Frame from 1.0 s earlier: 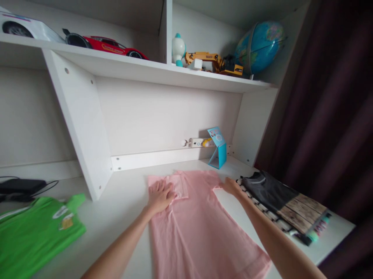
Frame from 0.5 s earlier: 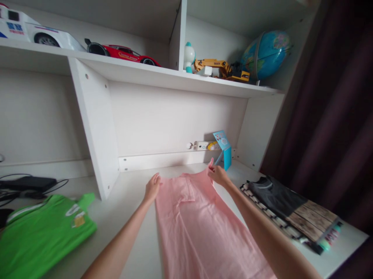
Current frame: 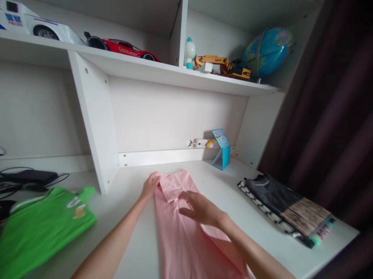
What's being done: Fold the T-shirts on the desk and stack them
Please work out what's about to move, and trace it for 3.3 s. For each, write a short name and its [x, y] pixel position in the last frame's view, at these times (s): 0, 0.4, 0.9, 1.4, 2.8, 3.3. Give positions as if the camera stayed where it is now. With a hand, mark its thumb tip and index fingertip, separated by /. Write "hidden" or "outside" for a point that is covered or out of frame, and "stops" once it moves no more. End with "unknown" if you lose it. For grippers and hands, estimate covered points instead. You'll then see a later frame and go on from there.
pink T-shirt with dark lettering: [188, 229] [187, 232] [189, 225] [203, 235] [200, 205] [214, 206]
left hand: [159, 178]/[159, 174] [160, 183]/[162, 178] [198, 274]/[190, 243] [173, 260]/[171, 255] [183, 199]/[188, 195] [170, 201]/[177, 203]
right hand: [181, 214]/[178, 202] outside/[217, 272] outside/[215, 261] unknown

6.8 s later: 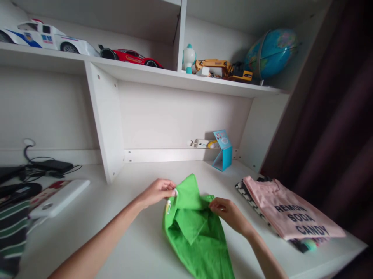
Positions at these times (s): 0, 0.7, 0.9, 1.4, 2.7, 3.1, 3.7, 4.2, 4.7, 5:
bright green T-shirt with beer mug print: [195, 229] [183, 210] [184, 213] [203, 197] [241, 215] [232, 217] [184, 214] stops
left hand: [176, 193]/[176, 191] [186, 245]/[201, 218] [183, 247]/[198, 219] [167, 210]/[170, 199] [202, 222]/[209, 208] [167, 165]/[169, 167] [133, 231]/[149, 219] [179, 201]/[181, 191] [166, 180]/[166, 174] [167, 186]/[166, 176]
right hand: [211, 207]/[210, 209] [208, 214]/[197, 200] [212, 205]/[209, 206] [263, 184]/[257, 176] [277, 213]/[269, 201] unknown

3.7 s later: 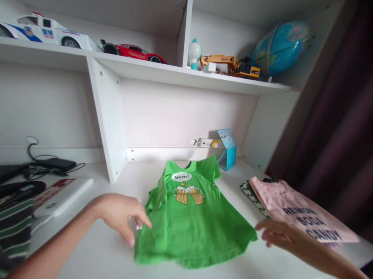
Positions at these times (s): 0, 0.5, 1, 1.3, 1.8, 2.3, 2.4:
left hand: [137, 235]/[153, 221] [182, 202]/[185, 192] [169, 180]/[168, 173] [170, 187]/[169, 176] [171, 187]/[168, 176] [170, 187]/[166, 175] [170, 187]/[165, 175]
right hand: [267, 230]/[258, 224] [200, 207]/[198, 195] [200, 212]/[198, 198] [203, 211]/[199, 198] unknown

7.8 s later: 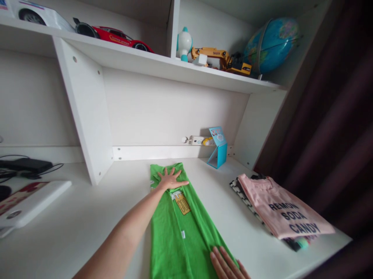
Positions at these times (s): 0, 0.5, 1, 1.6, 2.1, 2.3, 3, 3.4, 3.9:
bright green T-shirt with beer mug print: [186, 226] [184, 226] [180, 215] [176, 205] [182, 174] [185, 175] [190, 200] [191, 212] [191, 210]
left hand: [186, 184]/[181, 171] [181, 278]/[188, 242] unknown

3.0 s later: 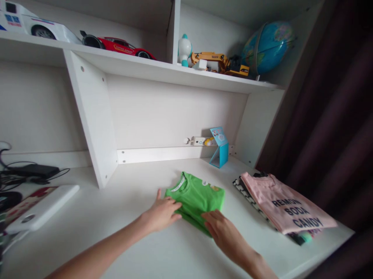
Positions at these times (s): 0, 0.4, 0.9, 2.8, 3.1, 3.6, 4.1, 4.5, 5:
bright green T-shirt with beer mug print: [195, 200] [197, 211] [197, 210] [273, 197] [273, 192] [281, 197] [285, 200] stops
gray and green striped T-shirt: hidden hidden hidden hidden hidden outside [112, 266] [131, 275] [132, 270]
left hand: [183, 217]/[185, 210] [182, 209]/[176, 192] [179, 211]/[179, 198] unknown
right hand: [207, 223]/[199, 222] [204, 216]/[204, 198] [218, 207]/[216, 205] [261, 190]/[259, 186] [252, 187]/[251, 183] [257, 192]/[254, 190] [214, 196]/[211, 195] outside/[201, 262] [210, 275]/[205, 271]

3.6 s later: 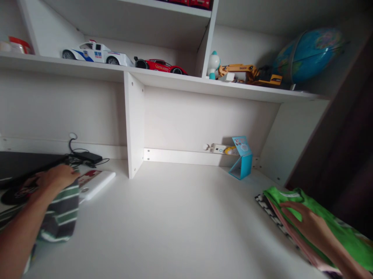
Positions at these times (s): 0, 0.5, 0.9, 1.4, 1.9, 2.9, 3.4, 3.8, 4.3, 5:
gray and green striped T-shirt: [50, 213] [142, 237] [161, 245] [160, 238] [214, 168] [192, 205] [204, 202] [197, 190] [201, 212] [191, 198]
left hand: [88, 164]/[77, 175] outside [157, 212]/[170, 204] [159, 193]/[162, 194] [161, 149]/[161, 150] [152, 182]/[151, 181] [156, 162]/[155, 163] [187, 181]/[182, 182] [175, 189]/[177, 188] [167, 179]/[160, 172]
right hand: [285, 210]/[281, 207] [233, 203]/[230, 201] outside/[216, 259] [224, 271]/[219, 267] [278, 231]/[266, 218] [234, 203]/[233, 194] [240, 180]/[243, 185] [229, 187]/[224, 181] [237, 246]/[229, 238] [259, 181]/[256, 177]

